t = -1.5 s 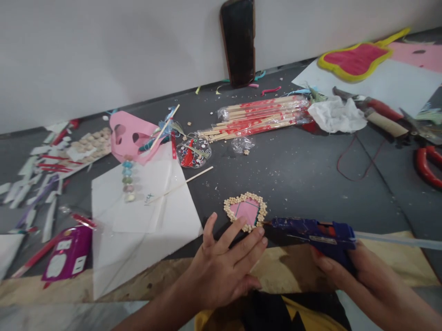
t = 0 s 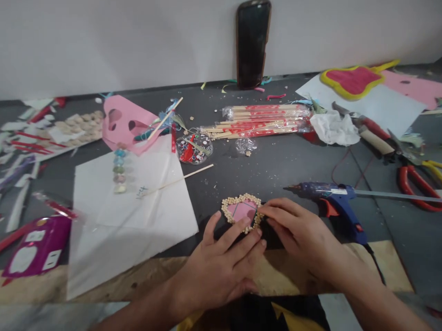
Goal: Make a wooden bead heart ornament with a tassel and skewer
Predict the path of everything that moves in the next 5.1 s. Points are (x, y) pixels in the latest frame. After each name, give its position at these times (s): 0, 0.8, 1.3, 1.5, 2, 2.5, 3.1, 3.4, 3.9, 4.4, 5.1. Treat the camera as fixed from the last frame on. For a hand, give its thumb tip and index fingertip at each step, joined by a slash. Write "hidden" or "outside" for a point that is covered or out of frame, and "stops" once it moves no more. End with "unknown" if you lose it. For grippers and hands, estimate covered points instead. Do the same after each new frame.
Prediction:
left hand: (256, 284)/(263, 247) (256, 279)/(262, 245) (244, 250)/(246, 225) (236, 226)/(231, 199) (228, 220)/(226, 195) (229, 220)/(226, 196) (237, 225)/(228, 195) (223, 211)/(225, 191) (224, 212)/(226, 193) (225, 211)/(226, 192) (228, 226)/(230, 205)
right hand: (278, 217)/(258, 210) (269, 215)/(254, 215) (270, 220)/(266, 202) (262, 232)/(268, 202) (260, 228)/(263, 205) (258, 230)/(262, 206) (253, 230)/(263, 204) (271, 219)/(266, 205) (267, 214)/(264, 208) (264, 219)/(264, 207) (251, 235)/(264, 204)

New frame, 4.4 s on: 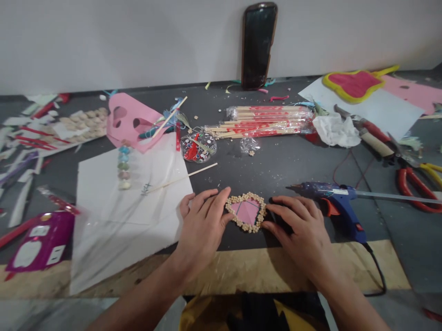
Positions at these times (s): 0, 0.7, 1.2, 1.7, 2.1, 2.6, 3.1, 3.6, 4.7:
left hand: (229, 209)/(230, 190) (232, 224)/(234, 203) (232, 227)/(234, 203) (226, 207)/(233, 197) (240, 203)/(238, 201) (239, 202)/(240, 200) (229, 220)/(242, 211) (232, 218)/(240, 215) (236, 227)/(242, 222)
right hand: (267, 218)/(266, 206) (254, 233)/(266, 202) (263, 218)/(263, 196) (264, 197)/(261, 191) (255, 196)/(255, 195) (255, 196)/(254, 195) (253, 232)/(250, 217) (251, 228)/(249, 224) (258, 237)/(254, 228)

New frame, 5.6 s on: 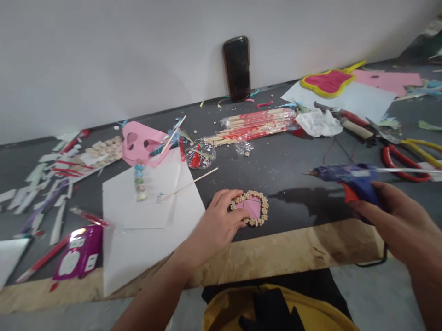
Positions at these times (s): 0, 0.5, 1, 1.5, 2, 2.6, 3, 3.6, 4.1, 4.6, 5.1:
blue hot glue gun: (351, 178) (315, 239) (295, 246) (294, 250) (294, 249) (337, 189) (332, 189) stops
right hand: (347, 199)/(349, 190) (310, 260)/(306, 254) (291, 263)/(285, 242) (290, 264)/(281, 237) (290, 264)/(283, 238) (343, 195)/(349, 212) (266, 225)/(259, 213) (258, 222)/(254, 216) (256, 221)/(254, 218) (256, 226)/(253, 216) (254, 222)/(251, 216)

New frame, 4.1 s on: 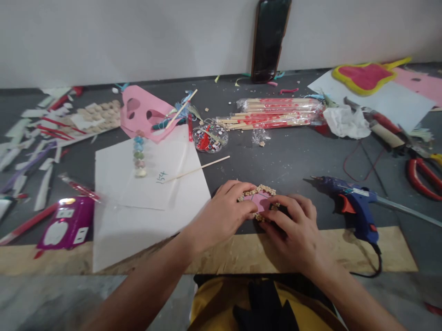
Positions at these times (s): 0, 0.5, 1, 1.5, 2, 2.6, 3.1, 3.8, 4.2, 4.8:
right hand: (265, 218)/(263, 214) (264, 223)/(263, 212) (263, 218)/(260, 212) (261, 217)/(260, 214) (261, 217)/(260, 214) (262, 218)/(259, 211) (265, 218)/(262, 216) (265, 222)/(261, 214) (270, 224)/(261, 222) (268, 221)/(260, 220)

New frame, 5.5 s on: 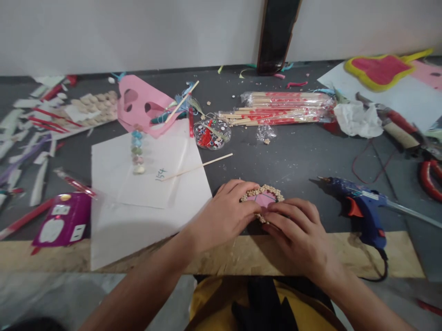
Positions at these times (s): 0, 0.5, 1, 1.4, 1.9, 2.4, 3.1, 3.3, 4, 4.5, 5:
pink heart ornament with wooden bead border: (263, 203) (265, 204) (264, 205) (265, 205) (268, 209) (271, 204) (269, 205) (268, 206) (272, 207) (269, 203) (269, 203)
left hand: (256, 213)/(262, 210) (253, 215)/(265, 202) (249, 199)/(255, 189) (252, 195)/(254, 194) (264, 204)/(267, 182) (266, 195)/(272, 179) (249, 214)/(254, 183) (250, 218)/(258, 187) (266, 201)/(270, 182) (237, 201)/(246, 180) (245, 196)/(251, 190)
right hand: (268, 222)/(264, 216) (292, 219)/(296, 199) (281, 192)/(275, 188) (273, 189)/(271, 192) (277, 195)/(273, 190) (282, 192)/(277, 180) (282, 193)/(276, 182) (282, 193)/(274, 181) (284, 194)/(277, 178) (299, 203)/(291, 188) (282, 216)/(282, 187)

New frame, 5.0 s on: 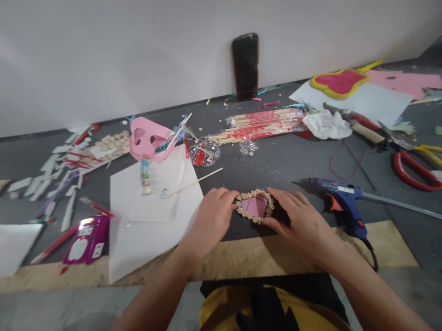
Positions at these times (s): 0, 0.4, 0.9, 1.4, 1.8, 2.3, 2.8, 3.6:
left hand: (234, 203)/(240, 197) (235, 204)/(240, 200) (235, 213)/(237, 208) (235, 216)/(236, 211) (235, 216)/(234, 208) (239, 223)/(236, 215) (221, 197)/(236, 189) (120, 211)/(126, 206)
right hand: (267, 216)/(264, 190) (267, 222)/(265, 191) (277, 228)/(277, 201) (274, 220)/(271, 197) (270, 226)/(270, 198) (273, 218)/(268, 194) (275, 219)/(272, 196) (312, 188)/(294, 174)

